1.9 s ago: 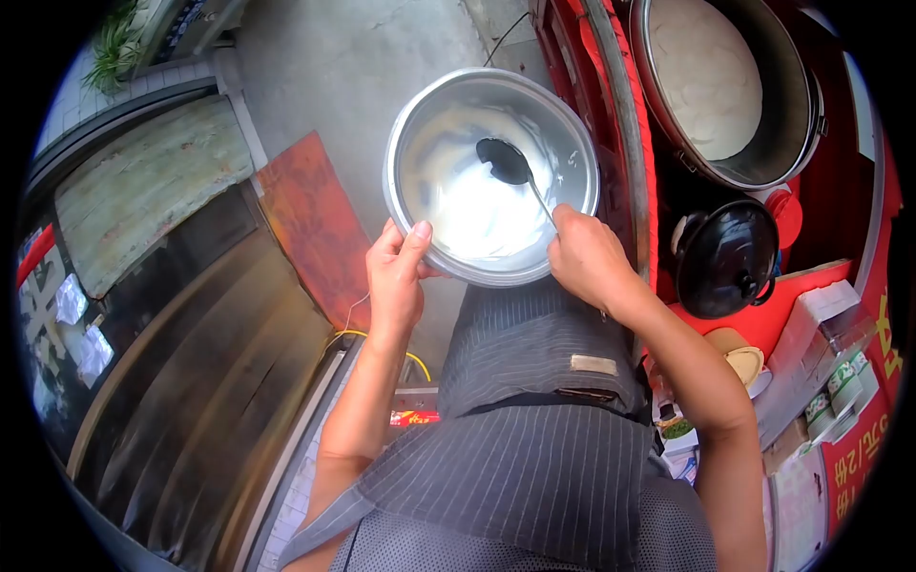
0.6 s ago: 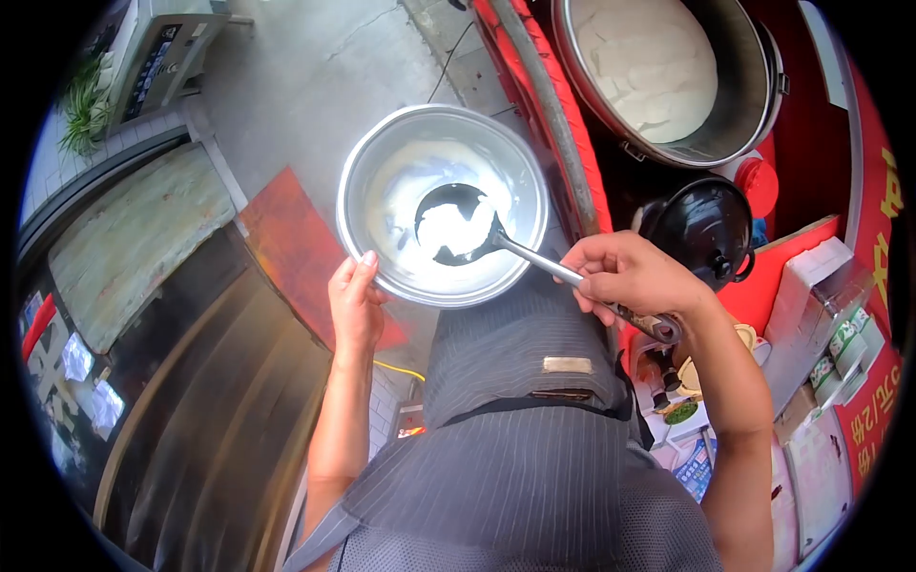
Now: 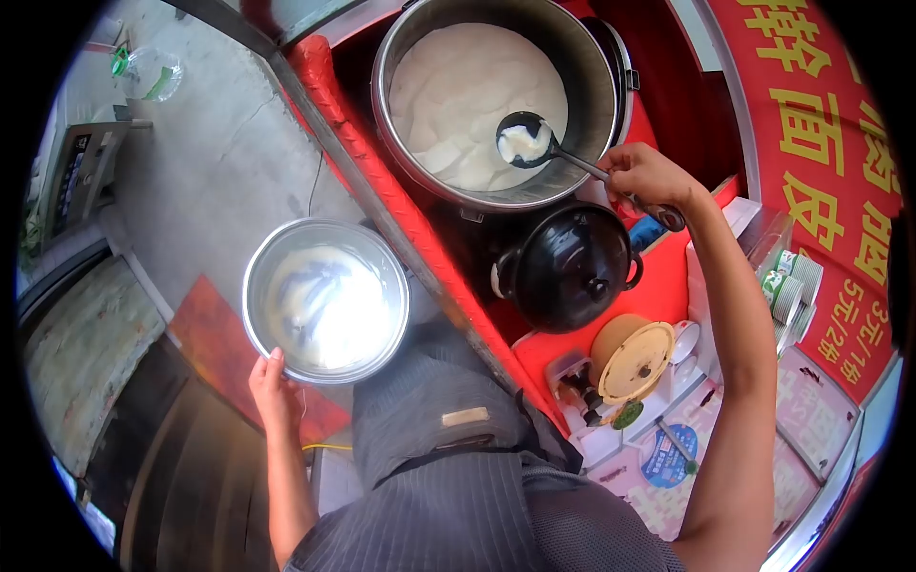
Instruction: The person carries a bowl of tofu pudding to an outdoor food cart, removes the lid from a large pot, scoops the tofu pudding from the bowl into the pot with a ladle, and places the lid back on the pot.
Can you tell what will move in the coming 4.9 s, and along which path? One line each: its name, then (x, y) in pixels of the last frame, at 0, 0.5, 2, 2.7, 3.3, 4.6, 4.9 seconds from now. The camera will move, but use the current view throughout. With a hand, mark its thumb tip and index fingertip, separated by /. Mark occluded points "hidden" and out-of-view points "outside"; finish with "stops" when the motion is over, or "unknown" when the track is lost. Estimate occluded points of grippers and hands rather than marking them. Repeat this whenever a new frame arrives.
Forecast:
stainless steel bowl: (326, 300) (330, 296) (314, 325) (319, 312) (325, 294) stops
metal ladle with dark handle: (571, 159) (563, 146) (344, 363) (397, 332) (572, 146) (561, 157) (553, 139)
left hand: (275, 350)/(286, 349) (280, 344)/(289, 340) (271, 370)/(281, 361) (270, 362)/(279, 354) (272, 339)/(281, 340) (282, 342)/(291, 337) (280, 343)/(287, 334)
right hand: (614, 184)/(600, 183) (590, 182)/(589, 178) (390, 381)/(394, 375) (463, 360)/(447, 357) (613, 174)/(597, 171) (597, 187)/(595, 183) (602, 204)/(595, 191)

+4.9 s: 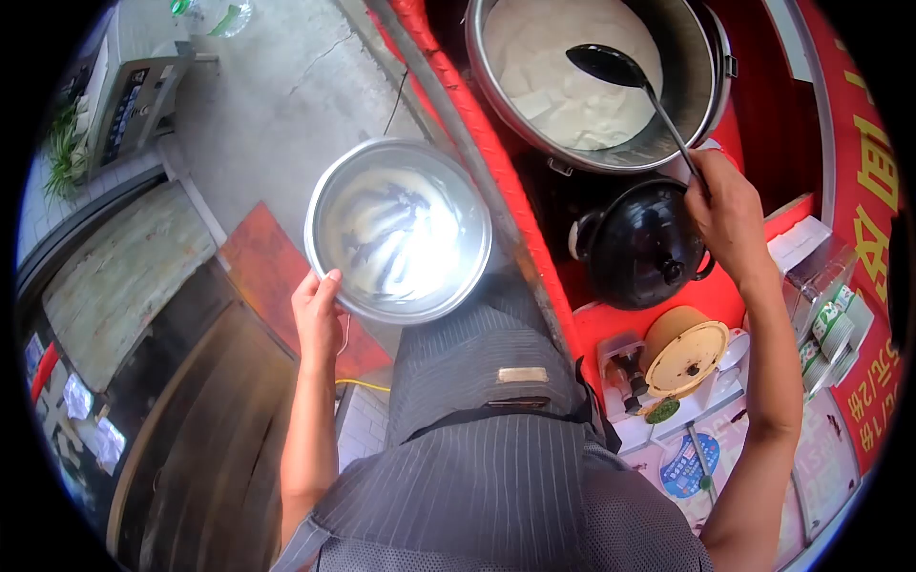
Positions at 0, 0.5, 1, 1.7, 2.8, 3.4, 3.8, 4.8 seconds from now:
stainless steel bowl: (398, 230) (388, 254) (384, 278) (378, 296) (388, 266) (390, 258) (387, 258) (371, 312)
metal ladle with dark handle: (657, 104) (455, 277) (428, 317) (434, 307) (649, 105) (663, 105) (620, 103) (431, 302)
left hand: (335, 270)/(345, 262) (327, 281)/(338, 275) (317, 289)/(330, 286) (313, 262)/(324, 263) (317, 266)/(324, 272) (316, 260)/(326, 265) (316, 252)/(324, 258) (331, 251)/(323, 259)
right hand: (697, 181)/(693, 166) (500, 314)/(500, 310) (480, 335)/(479, 328) (490, 316)/(488, 311) (714, 136)/(699, 132) (703, 123)/(702, 120) (684, 170)/(673, 148) (478, 306)/(475, 300)

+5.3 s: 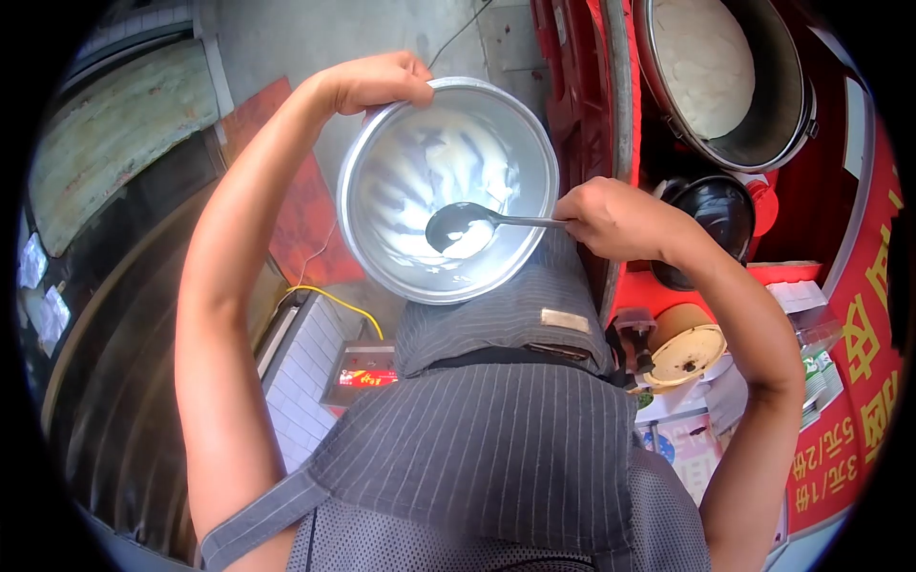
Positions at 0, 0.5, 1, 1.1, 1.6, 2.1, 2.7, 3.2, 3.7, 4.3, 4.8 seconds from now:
stainless steel bowl: (448, 190) (460, 160) (462, 154) (464, 154) (496, 112) (470, 98) (473, 103) (469, 105) (478, 103) (487, 96) (473, 96)
metal ladle with dark handle: (515, 220) (758, 126) (758, 131) (760, 125) (755, 127) (480, 96) (435, 124) (564, 151) (760, 154) (771, 135) (504, 126)
left hand: (422, 105)/(411, 112) (395, 104)/(398, 115) (387, 107)/(392, 116) (387, 106)/(394, 116) (407, 119)/(416, 116) (413, 156)/(413, 146) (422, 164)/(420, 155) (404, 157)/(406, 150) (413, 143)/(414, 138) (418, 134)/(421, 127) (400, 151)/(405, 140)
right hand: (587, 226)/(577, 225) (798, 193)/(784, 176) (787, 158)/(782, 155) (790, 160)/(785, 156) (748, 207)/(734, 186) (475, 113)/(465, 121) (440, 151)/(445, 165) (606, 214)/(593, 224) (759, 170)/(748, 168) (758, 159)/(758, 157) (524, 171)/(535, 182)

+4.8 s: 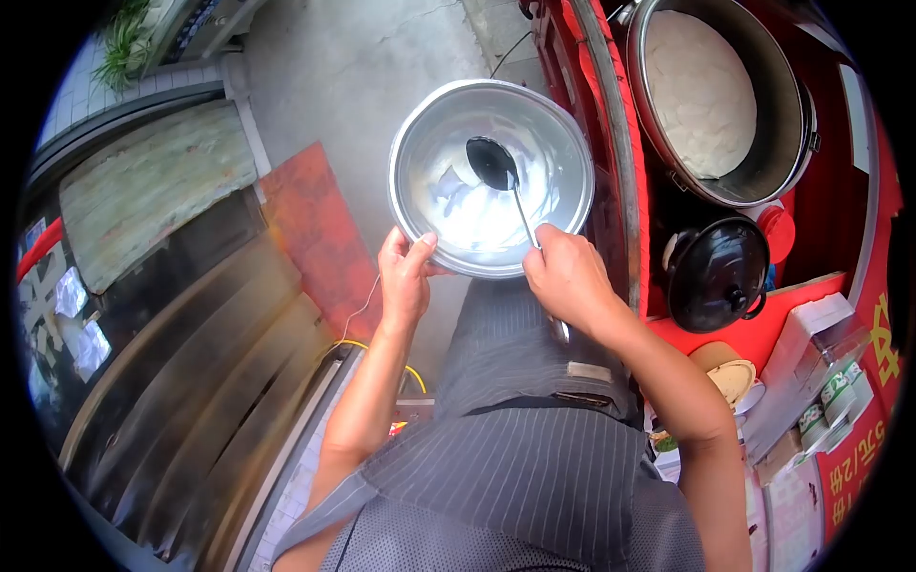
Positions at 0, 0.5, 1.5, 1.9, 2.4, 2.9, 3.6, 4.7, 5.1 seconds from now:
stainless steel bowl: (491, 179) (491, 178) (494, 180) (489, 174) (496, 176) (506, 174) (511, 170) (502, 194) (504, 195)
metal ladle with dark handle: (520, 207) (521, 215) (485, 233) (636, 222) (750, 161) (698, 141) (734, 133) (506, 250) (503, 220)
left hand: (431, 235)/(435, 222) (442, 241)/(442, 226) (433, 241)/(435, 229) (430, 226)/(430, 219) (440, 218)/(438, 211) (448, 214)/(446, 206) (450, 213)/(450, 205) (437, 241)/(439, 232) (435, 246)/(438, 236)
right hand: (540, 249)/(551, 256) (530, 245)/(533, 257) (514, 262)/(516, 273) (673, 284)/(651, 286) (756, 191)/(744, 188) (712, 186)/(706, 186) (736, 199)/(737, 198) (546, 279)/(552, 287) (537, 257)/(540, 262)

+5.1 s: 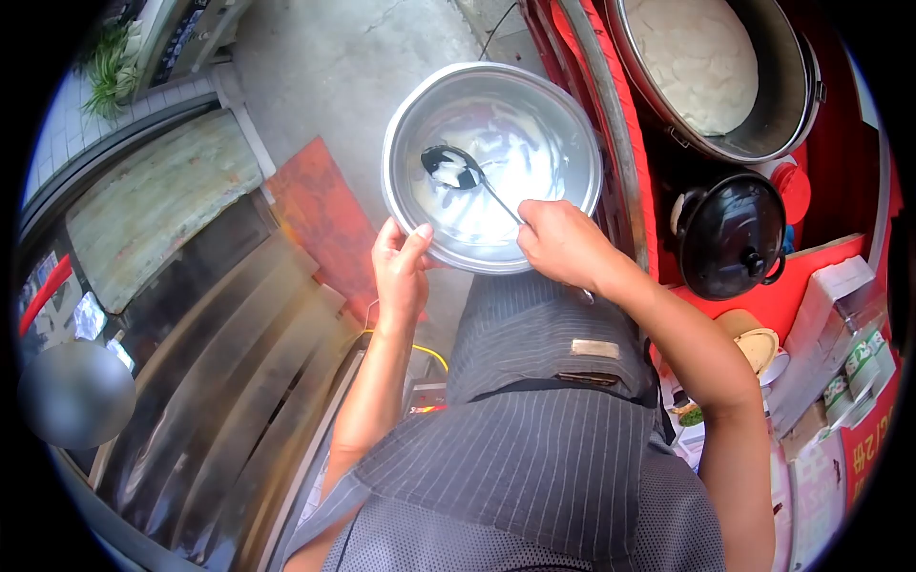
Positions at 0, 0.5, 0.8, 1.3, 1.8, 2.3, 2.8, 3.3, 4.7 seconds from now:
stainless steel bowl: (491, 167) (495, 164) (489, 164) (505, 153) (505, 145) (501, 150) (504, 152) (491, 159) (482, 199)
metal ladle with dark handle: (492, 193) (501, 219) (634, 179) (695, 61) (678, 53) (706, 73) (704, 80) (579, 184) (503, 251)
left hand: (424, 226)/(427, 217) (423, 220)/(425, 209) (422, 212)/(424, 203) (439, 194)/(440, 190) (439, 190)/(441, 184) (438, 195)/(440, 190) (438, 195)/(441, 191) (416, 191)/(421, 188) (408, 209)/(413, 199)
right hand: (531, 229)/(536, 234) (545, 252)/(546, 265) (683, 246)/(665, 251) (701, 99)/(690, 107) (685, 91)/(677, 93) (718, 117)/(714, 119) (715, 128)/(716, 131) (618, 243)/(626, 243) (544, 273)/(550, 274)

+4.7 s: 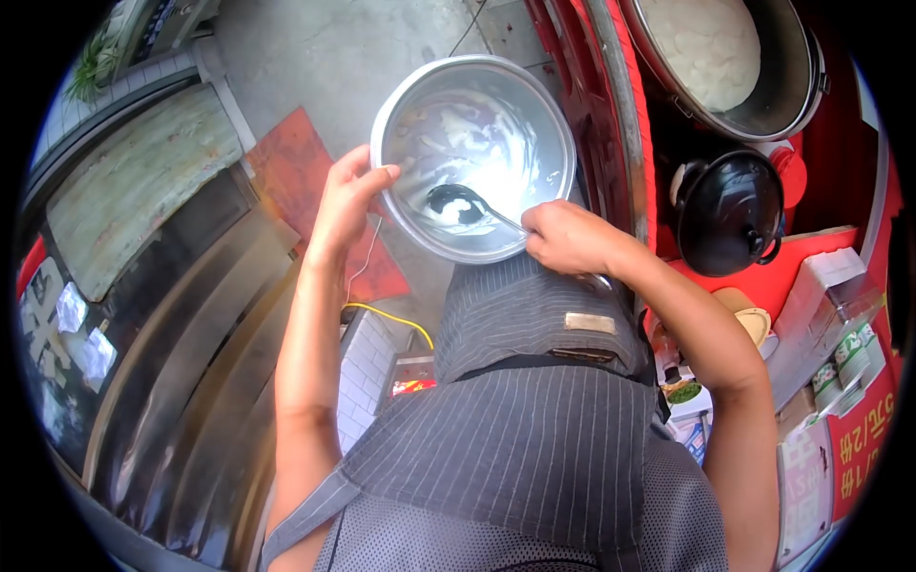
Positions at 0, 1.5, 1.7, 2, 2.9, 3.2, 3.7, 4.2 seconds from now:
stainless steel bowl: (474, 159) (467, 172) (468, 165) (465, 152) (475, 141) (483, 133) (488, 131) (486, 122)
metal ladle with dark handle: (495, 214) (499, 227) (533, 224) (700, 143) (707, 54) (733, 58) (703, 58) (712, 85)
left hand: (394, 168)/(399, 159) (384, 137)/(399, 127) (383, 142)/(397, 132) (377, 152)/(390, 140) (391, 148)/(402, 139) (399, 140)/(410, 131) (401, 144)/(409, 136) (403, 149)/(410, 143)
right hand: (539, 238)/(545, 241) (551, 249)/(556, 252) (603, 257)/(589, 268) (742, 223)/(726, 218) (732, 105)/(733, 105) (754, 115)/(758, 120) (723, 112)/(725, 111) (708, 182)/(701, 161)

